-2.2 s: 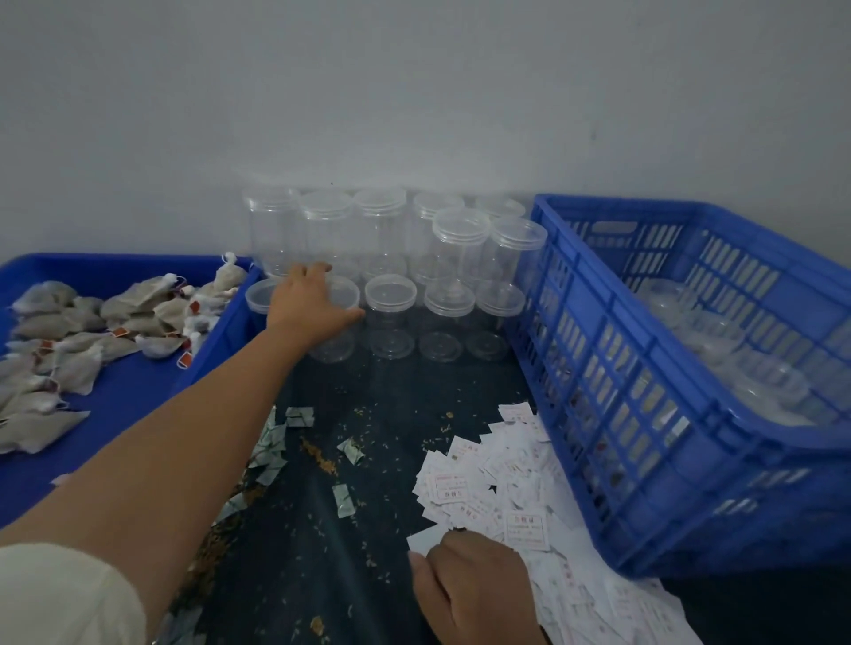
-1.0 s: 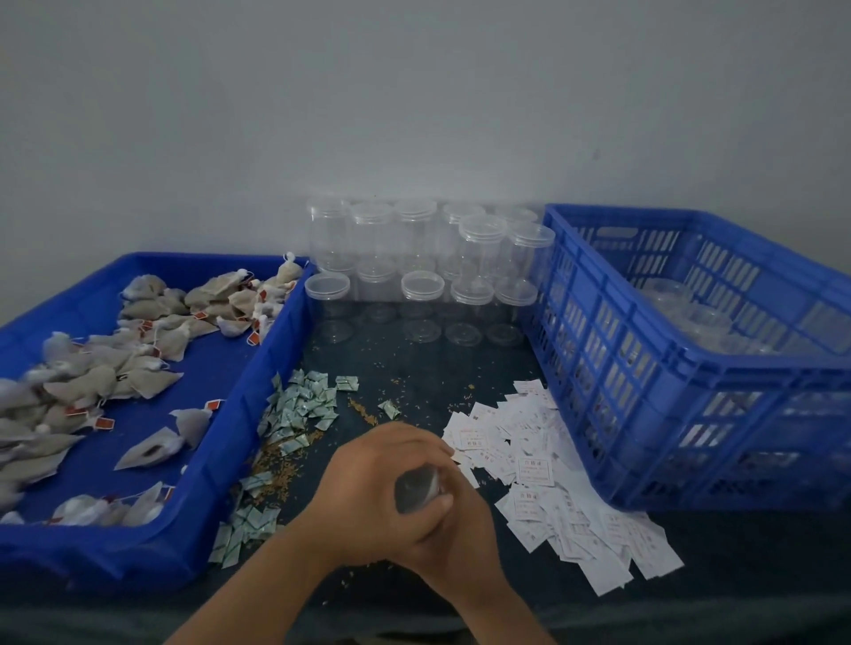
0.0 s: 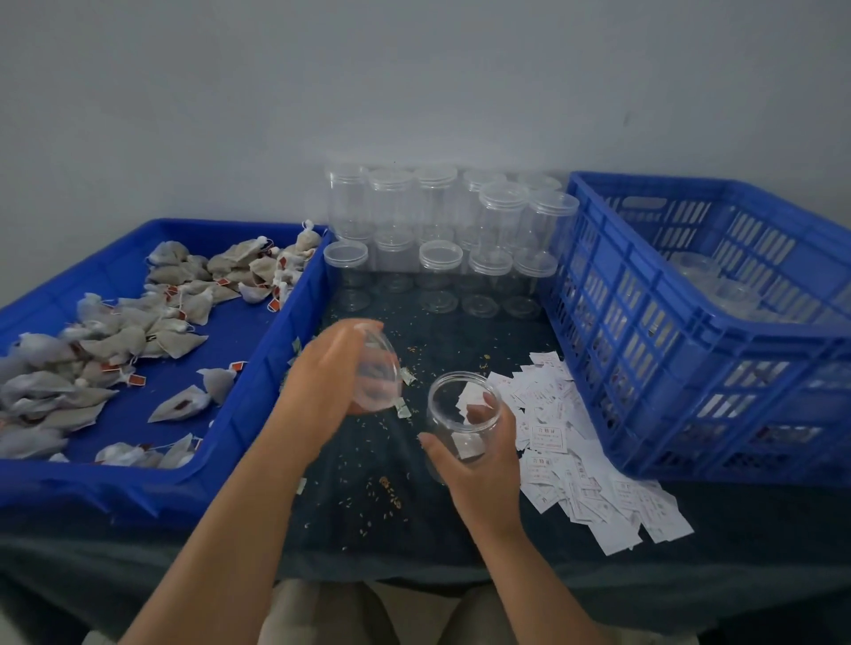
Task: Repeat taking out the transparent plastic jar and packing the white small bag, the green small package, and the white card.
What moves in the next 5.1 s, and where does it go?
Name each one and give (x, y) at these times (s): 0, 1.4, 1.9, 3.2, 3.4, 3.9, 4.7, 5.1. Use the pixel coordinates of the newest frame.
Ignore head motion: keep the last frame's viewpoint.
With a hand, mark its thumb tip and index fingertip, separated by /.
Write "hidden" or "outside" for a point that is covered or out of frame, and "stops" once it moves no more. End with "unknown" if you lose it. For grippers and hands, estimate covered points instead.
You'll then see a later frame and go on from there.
transparent plastic jar: (460, 427) (446, 431) (445, 433) (431, 441) stops
clear round jar lid: (372, 371) (374, 432) stops
small white tea bag: (217, 383) (228, 389) (208, 329) (433, 462) (432, 463) (432, 463) hidden hidden
small white tea bag: hidden hidden (194, 442) (196, 438) (210, 415) (182, 324) (439, 457) (440, 454)
small white tea bag: hidden hidden hidden hidden hidden (172, 421) (193, 421) (203, 422)
left hand: (369, 337)/(384, 333) (236, 405)/(234, 365) (222, 319)/(211, 319) (190, 454)/(215, 434) (207, 427)/(213, 419) (208, 312)/(183, 338) (246, 363)/(250, 361) (195, 429)/(189, 437)
right hand: (419, 439)/(475, 390) (414, 446)/(465, 396) (413, 450)/(461, 397) (397, 465)/(443, 405) stops

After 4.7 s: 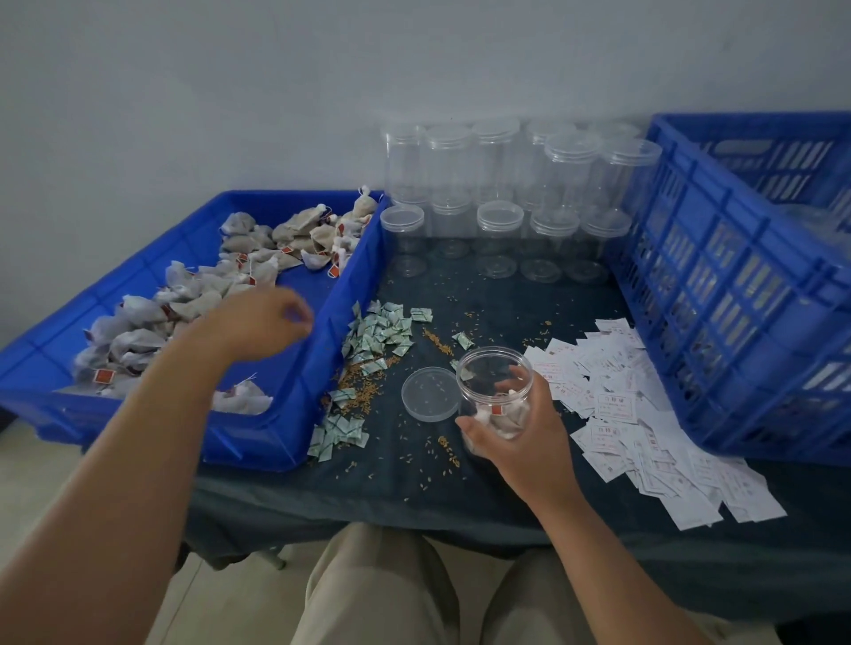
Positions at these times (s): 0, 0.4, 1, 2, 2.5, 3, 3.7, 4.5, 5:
transparent plastic jar: (493, 400) (494, 401) (493, 401) (492, 400) (492, 401) (493, 400) (514, 395) (585, 407) (577, 409)
small white tea bag: (268, 375) (276, 376) (443, 313) (495, 398) hidden hidden hidden hidden hidden
small white tea bag: hidden hidden hidden (318, 289) (496, 397) (497, 393) (517, 388) (592, 403) hidden
white printed card: hidden hidden hidden hidden hidden hidden hidden (537, 376) (576, 389)
left hand: (313, 323)/(315, 321) (269, 383)/(264, 391) (462, 321)/(453, 307) (324, 266)/(311, 253) (381, 304)/(391, 311) (374, 365)/(387, 361) (466, 314)/(485, 313) (534, 383)/(531, 385) (560, 325)/(567, 316)
right hand: (464, 421)/(505, 369) (459, 423)/(505, 370) (461, 422)/(504, 371) (460, 419)/(505, 369) (459, 423)/(502, 373) (460, 422)/(506, 369) (472, 410)/(528, 366) (552, 417)/(605, 380) (542, 419)/(595, 378)

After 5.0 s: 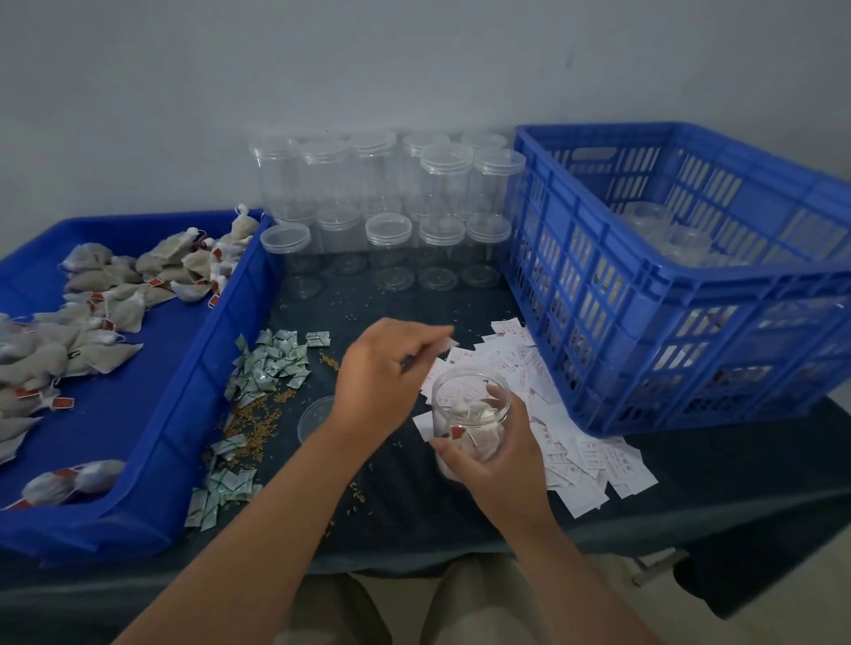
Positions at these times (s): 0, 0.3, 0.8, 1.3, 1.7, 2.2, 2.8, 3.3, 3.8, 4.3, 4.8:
transparent plastic jar: (468, 423) (466, 425) (453, 433) (468, 430) (468, 440) (469, 453) (463, 455) hidden hidden hidden hidden
clear round jar lid: (322, 423) (322, 423) (361, 404) (462, 407) (468, 411) (474, 415) (482, 421) (483, 419) (484, 418) (485, 417) (530, 354)
white printed card: (465, 403) (459, 408) (445, 423) hidden hidden hidden hidden hidden hidden hidden hidden
left hand: (443, 341)/(449, 331) (402, 349)/(415, 331) (372, 393)/(347, 405) (514, 435)/(484, 358) (513, 399)/(478, 381) (518, 441)/(519, 440) (498, 442)/(530, 417) (521, 415)/(485, 390) (526, 398)/(475, 371) (502, 418)/(505, 385) (548, 399)/(494, 353)
right hand: (435, 439)/(482, 388) (432, 444)/(479, 390) (422, 461)/(468, 391) (417, 468)/(448, 405) (434, 455)/(442, 425) (416, 468)/(436, 423) (424, 467)/(440, 415) (446, 457)/(445, 441) (422, 461)/(436, 419) (429, 480)/(446, 453) (451, 455)/(463, 399)

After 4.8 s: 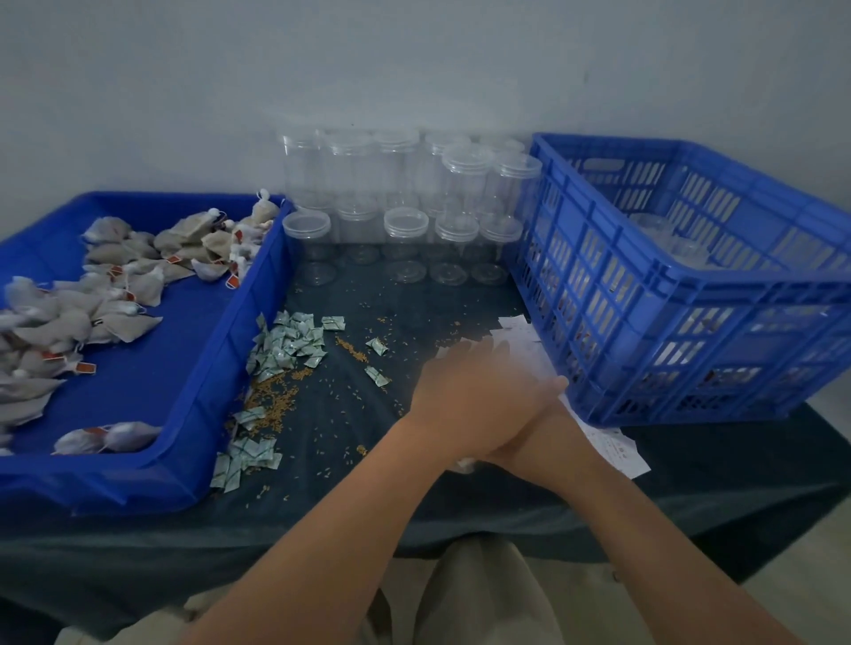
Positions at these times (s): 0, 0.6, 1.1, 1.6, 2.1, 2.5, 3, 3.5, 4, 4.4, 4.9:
transparent plastic jar: hidden (623, 222) (708, 255) hidden hidden hidden hidden hidden hidden hidden hidden
clear round jar lid: (552, 335) (665, 199) (717, 225) hidden hidden hidden hidden hidden hidden hidden hidden
transparent plastic jar: (463, 189) (463, 189) (463, 189) (463, 189) (463, 189) (463, 189) (458, 185) (438, 169) (413, 345) (414, 355) (416, 358)
clear round jar lid: (467, 157) (467, 157) (467, 157) (467, 157) (467, 157) (467, 157) (458, 158) (443, 137) (437, 322) (456, 360) (459, 365)
left hand: (563, 379)/(508, 341) (572, 105)/(601, 158) (686, 233)/(658, 261) (684, 234)/(654, 268) (571, 243)/(558, 258) (391, 331)/(384, 349) (392, 335)/(382, 353) (392, 335)/(380, 356) (400, 343)/(381, 357) (374, 299)/(379, 314) (420, 317)/(410, 323)
right hand: (464, 433)/(475, 384) (598, 226)/(671, 146) (675, 259)/(722, 219) (653, 279)/(639, 250) (641, 195)/(628, 186) (440, 328)/(435, 330) (430, 179)/(457, 134) (424, 172)/(441, 127) (409, 368)/(428, 316) (422, 360)/(461, 331) (450, 358)/(453, 350)

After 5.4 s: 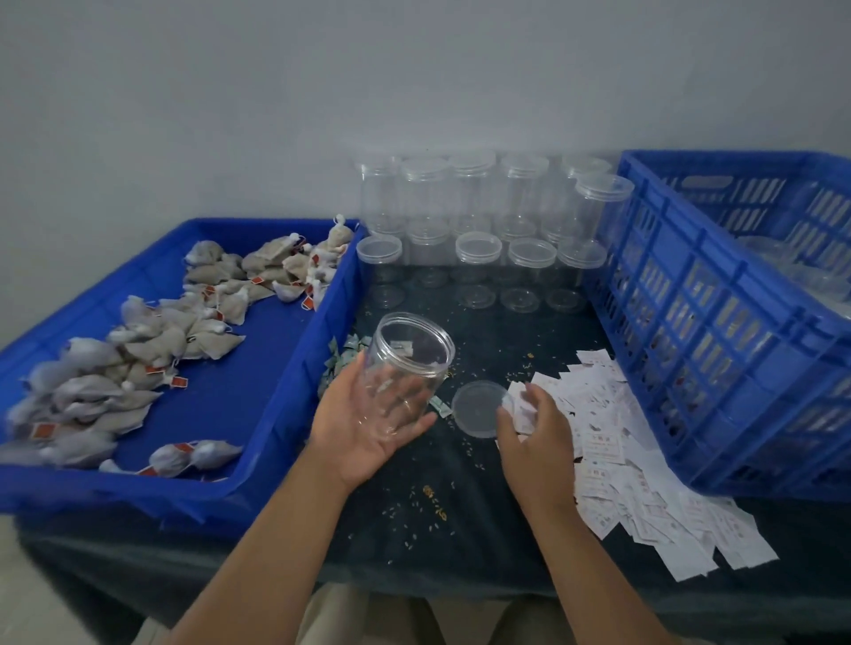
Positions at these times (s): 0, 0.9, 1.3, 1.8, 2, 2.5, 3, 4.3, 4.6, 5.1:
transparent plastic jar: (402, 374) (482, 410) (476, 408) (453, 423) (453, 423) (448, 425) (467, 414) (465, 412) (464, 412) (456, 414)
bunch of white tea bags: hidden hidden (138, 394) (242, 384) (217, 352) (332, 342) (425, 357) (466, 425) (465, 425) (461, 431)
bunch of white tea bags: hidden hidden hidden hidden hidden hidden hidden (224, 402) (240, 374) (401, 319)
left hand: (365, 353)/(408, 361) (189, 325)/(172, 326) (166, 396)/(142, 372) (245, 368)/(237, 387) (212, 318)/(206, 347) (364, 290)/(353, 308) (467, 279)/(469, 311) (234, 401)/(219, 406) (247, 338)/(235, 349) (374, 260)/(390, 261)
right hand: (500, 408)/(519, 387) (446, 452)/(495, 390) (445, 456)/(489, 390) (429, 478)/(469, 400) (430, 477)/(470, 399) (424, 476)/(468, 401) (444, 453)/(497, 390) (442, 460)/(490, 394) (441, 461)/(487, 395) (438, 460)/(483, 394)

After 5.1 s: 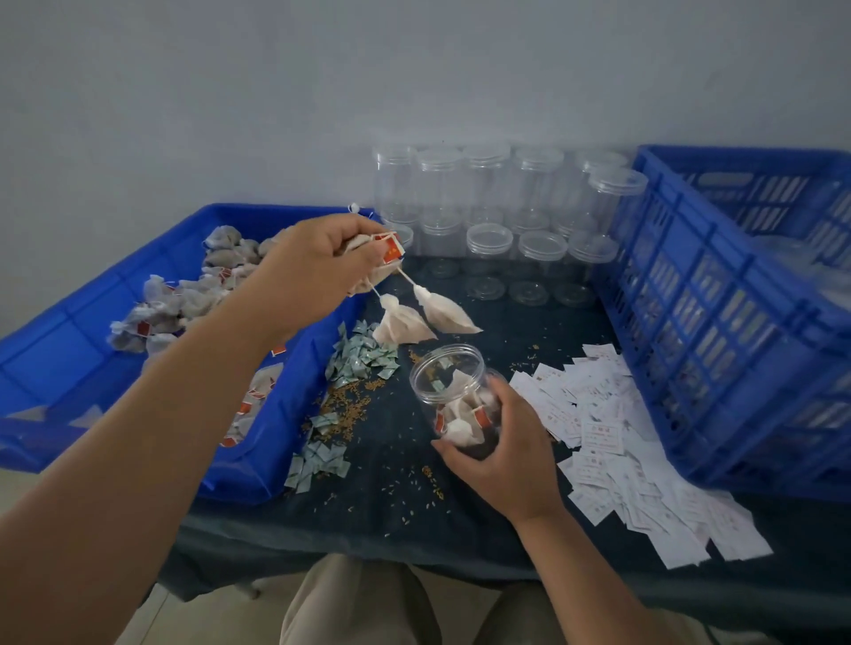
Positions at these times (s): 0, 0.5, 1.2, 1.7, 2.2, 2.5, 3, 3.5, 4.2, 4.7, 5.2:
transparent plastic jar: (457, 398) (463, 393) (467, 393) (466, 399) (476, 394) (472, 400) (470, 395) (471, 394) (593, 394) (561, 398) (554, 402)
bunch of white tea bags: (461, 412) (467, 413) (472, 420) (470, 426) (479, 426) (476, 434) (475, 428) (478, 427) (590, 423) (564, 430) (557, 432)
bunch of white tea bags: (406, 299) (422, 347) (416, 332) (447, 340) (474, 368) (472, 397) (471, 392) (474, 394) (596, 389) (561, 395) (554, 402)
small green packet: hidden hidden hidden hidden hidden hidden hidden (450, 362) (594, 362) hidden hidden
white printed card: hidden hidden hidden hidden hidden hidden hidden hidden (520, 436) (514, 408) (560, 375)
left hand: (381, 240)/(397, 242) (435, 281)/(448, 288) (470, 265)/(437, 287) (477, 259)/(472, 270) (466, 352)/(484, 343) (482, 369)/(454, 393) (336, 412)/(346, 411) (408, 317)/(420, 288) (476, 394)/(487, 389) (514, 413)/(512, 402) (548, 359)/(564, 364)
right hand: (437, 438)/(485, 378) (444, 433)/(492, 378) (445, 432)/(495, 378) (445, 431)/(490, 386) (449, 428)/(501, 379) (445, 430)/(494, 381) (447, 433)/(494, 380) (448, 430)/(497, 378) (550, 413)/(625, 383) (523, 425)/(592, 386) (521, 429)/(584, 392)

